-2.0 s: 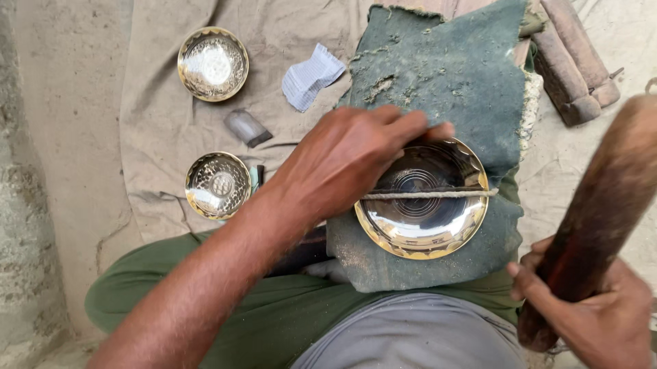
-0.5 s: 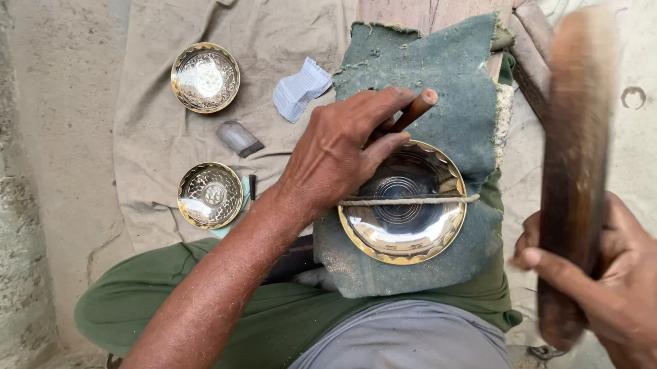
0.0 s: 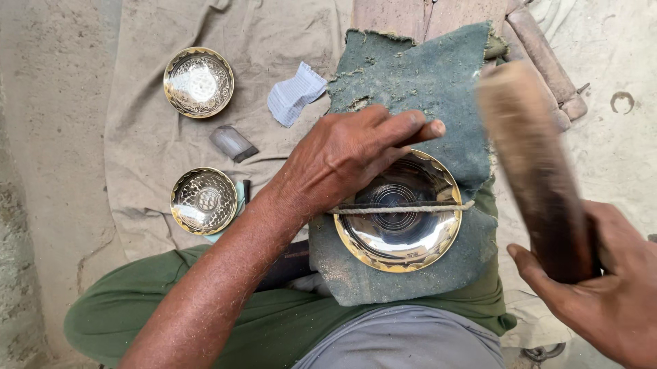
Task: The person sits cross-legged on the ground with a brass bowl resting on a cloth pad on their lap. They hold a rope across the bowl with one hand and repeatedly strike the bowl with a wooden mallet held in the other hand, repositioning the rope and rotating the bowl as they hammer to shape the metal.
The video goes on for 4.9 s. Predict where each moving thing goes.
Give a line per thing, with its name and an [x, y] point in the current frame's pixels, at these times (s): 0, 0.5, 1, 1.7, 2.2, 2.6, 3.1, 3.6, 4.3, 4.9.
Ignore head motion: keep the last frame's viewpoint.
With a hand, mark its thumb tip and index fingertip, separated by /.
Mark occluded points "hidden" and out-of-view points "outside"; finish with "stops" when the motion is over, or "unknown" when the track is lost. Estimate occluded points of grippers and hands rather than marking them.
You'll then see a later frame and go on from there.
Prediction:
wooden mallet: [539, 179] [585, 164] [559, 181] [604, 170] [557, 193] [559, 204] [507, 225] [540, 236] [536, 228] [515, 233]
wooden-handled chisel: [425, 132] [427, 139] [426, 140] [438, 135] [438, 135] [447, 149] [447, 163] [442, 163] [446, 168] [441, 172]
left hand: [407, 152]/[421, 124] [410, 154]/[430, 131] [406, 155]/[424, 130] [412, 146]/[424, 128] [411, 143]/[446, 120] [418, 145]/[418, 143] [444, 163]/[425, 153] [445, 163]/[411, 156] [442, 163]/[419, 155] [452, 180]/[411, 165]
right hand: [521, 252]/[557, 215] [534, 245]/[570, 220] [539, 251]/[567, 218] [523, 247]/[551, 224] [514, 268]/[537, 241] [503, 265]/[525, 249] [478, 276]/[497, 259] [478, 274]/[494, 254] [488, 277]/[494, 242] [473, 271]/[478, 232]

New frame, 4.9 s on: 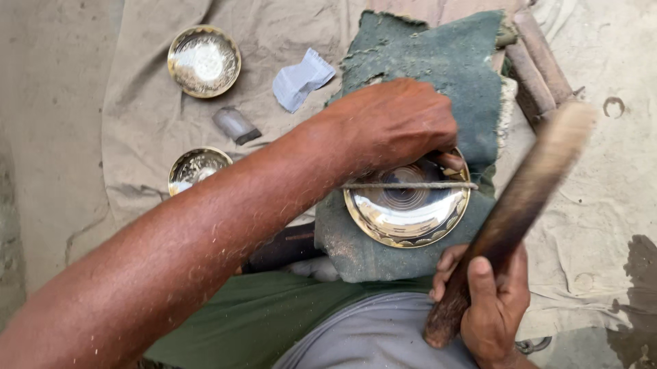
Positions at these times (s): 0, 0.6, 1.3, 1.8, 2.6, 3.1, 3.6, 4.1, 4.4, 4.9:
wooden mallet: [513, 220] [479, 224] [601, 159] [499, 116] [456, 110] [455, 123] [431, 122] [413, 95] [627, 60] [557, 210]
wooden-handled chisel: [446, 159] [442, 159] [365, 114] [370, 123] hidden hidden hidden hidden [362, 103] [467, 134]
left hand: [456, 166]/[415, 152] [449, 154]/[406, 147] [390, 123]/[366, 114] [390, 130]/[374, 125] [382, 139]/[376, 128] [381, 141]/[370, 122] [382, 140]/[373, 124] [389, 135]/[375, 117] [389, 108]/[376, 101] [450, 130]/[464, 123]
right hand: [472, 256]/[477, 220] [469, 252]/[478, 212] [521, 232]/[557, 180] [586, 150]/[578, 102] [581, 111]/[558, 71] [580, 112]/[558, 61] [586, 100]/[551, 58] [569, 108]/[567, 66] [629, 97]/[579, 91] [486, 257]/[506, 232]

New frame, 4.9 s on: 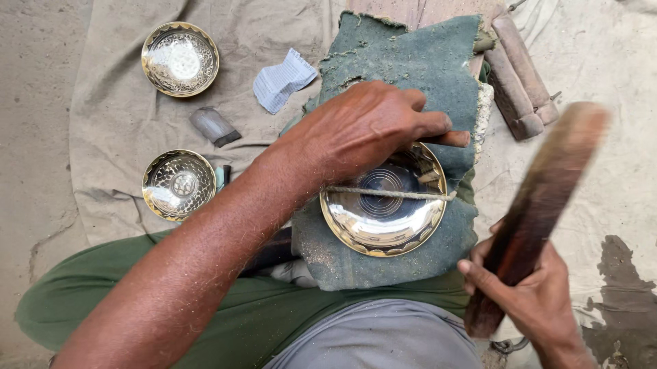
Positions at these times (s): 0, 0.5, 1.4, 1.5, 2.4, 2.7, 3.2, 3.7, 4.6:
wooden mallet: [536, 213] [532, 233] [495, 230] [544, 210] [599, 153] [601, 147] [514, 135] [522, 122] [570, 109]
wooden-handled chisel: [448, 137] [448, 150] [384, 120] [413, 131] [431, 131] [433, 131] [427, 131] [424, 127] [415, 127]
left hand: [431, 133]/[445, 126] [448, 153]/[438, 139] [390, 147]/[396, 112] [406, 151]/[422, 120] [410, 144]/[439, 110] [405, 144]/[434, 110] [403, 144]/[429, 110] [405, 145]/[417, 114] [398, 147]/[415, 114]
right hand: [468, 261]/[488, 236] [466, 272]/[494, 254] [470, 263]/[485, 238] [495, 264]/[513, 233] [547, 209]/[561, 185] [545, 201]/[555, 186] [533, 176]/[537, 157] [536, 168]/[537, 148] [534, 164]/[540, 141]

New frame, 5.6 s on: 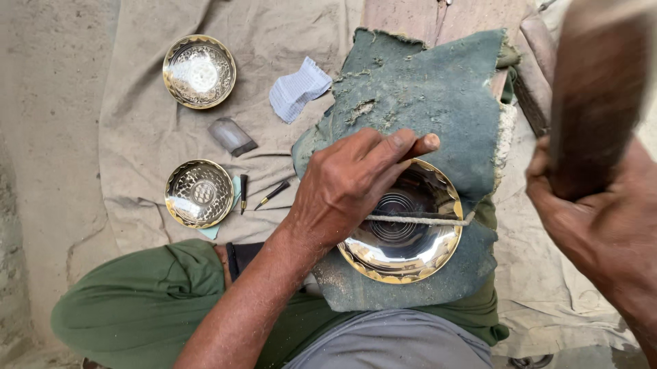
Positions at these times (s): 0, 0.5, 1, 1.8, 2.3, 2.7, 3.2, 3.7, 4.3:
wooden mallet: [595, 103] [499, 143] [561, 112] [513, 130] [502, 125] [503, 113] [489, 123] [544, 97] [508, 104]
wooden-handled chisel: [419, 147] [410, 147] [410, 145] [397, 143] [396, 145] [393, 145] [388, 148] [381, 147] [381, 145]
left hand: [410, 164]/[423, 134] [409, 161]/[415, 127] [405, 167]/[410, 131] [392, 168]/[393, 132] [386, 167]/[387, 135] [383, 168]/[384, 135] [382, 167]/[378, 135] [380, 165]/[374, 134] [377, 169]/[371, 132]
right hand: [542, 173]/[559, 150] [540, 174]/[552, 147] [538, 181]/[547, 165] [552, 177]/[557, 145] [543, 169]/[553, 137] [537, 166]/[548, 139] [553, 170]/[540, 140] [551, 173]/[537, 142] [530, 174]/[522, 135]

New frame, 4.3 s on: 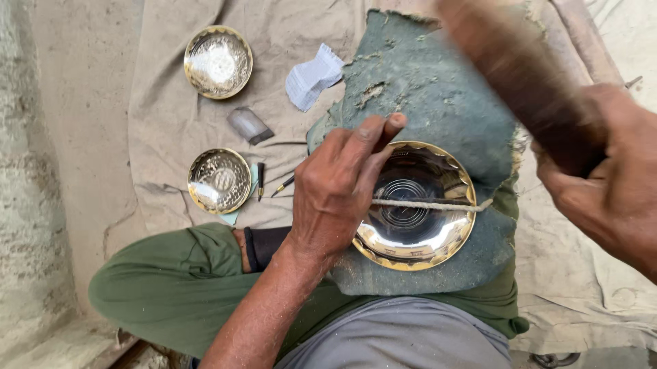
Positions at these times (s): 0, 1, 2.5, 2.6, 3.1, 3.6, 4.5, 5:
wooden mallet: [529, 84] [509, 82] [628, 99] [574, 134] [560, 166] [593, 128] [656, 155] hidden
wooden-handled chisel: [389, 130] [381, 137] [407, 138] [410, 139] [417, 141] [411, 138] [332, 134] [331, 180]
left hand: [385, 155]/[378, 117] [382, 158]/[373, 125] [406, 155]/[404, 127] [405, 155]/[405, 125] [406, 157]/[411, 124] [405, 157]/[409, 122] [368, 152]/[352, 115] [343, 207]/[343, 169]
right hand: [552, 160]/[543, 118] [545, 145]/[533, 122] [598, 201]/[616, 162] [603, 204]/[619, 173] [608, 203]/[621, 209] [614, 202]/[627, 196] [563, 229]/[601, 189] [460, 239]/[452, 232]

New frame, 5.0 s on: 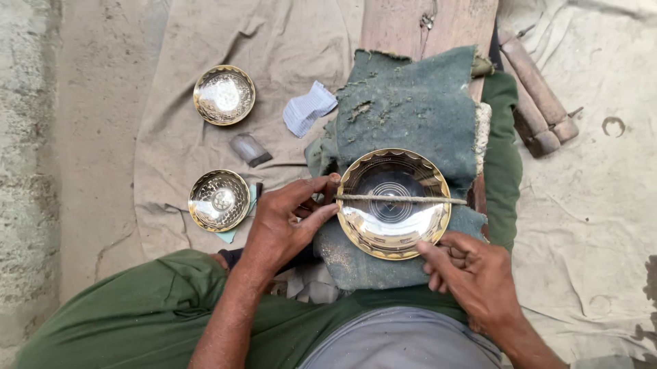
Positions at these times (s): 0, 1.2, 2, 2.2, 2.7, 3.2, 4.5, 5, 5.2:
wooden mallet: hidden [478, 300] [602, 233] [646, 255] outside [570, 184] [631, 132] [561, 142] [557, 140]
wooden-handled chisel: [330, 189] [351, 215] [442, 138] [454, 144] [471, 153] [461, 155] [463, 144] stops
thin rope: [398, 199] [402, 212] [402, 206] stops
left hand: [340, 213]/[340, 179] [349, 227]/[356, 205] [436, 164]/[451, 124] [444, 164]/[460, 125] [449, 166]/[474, 135] [448, 164]/[473, 133] [446, 161]/[464, 130] stops
right hand: [446, 246]/[439, 241] [459, 221]/[466, 193] [517, 286]/[543, 245] [553, 278]/[580, 251] [598, 227]/[618, 205] [595, 224]/[614, 209] [564, 197]/[584, 170] [552, 187]/[566, 158] [548, 187]/[560, 156]

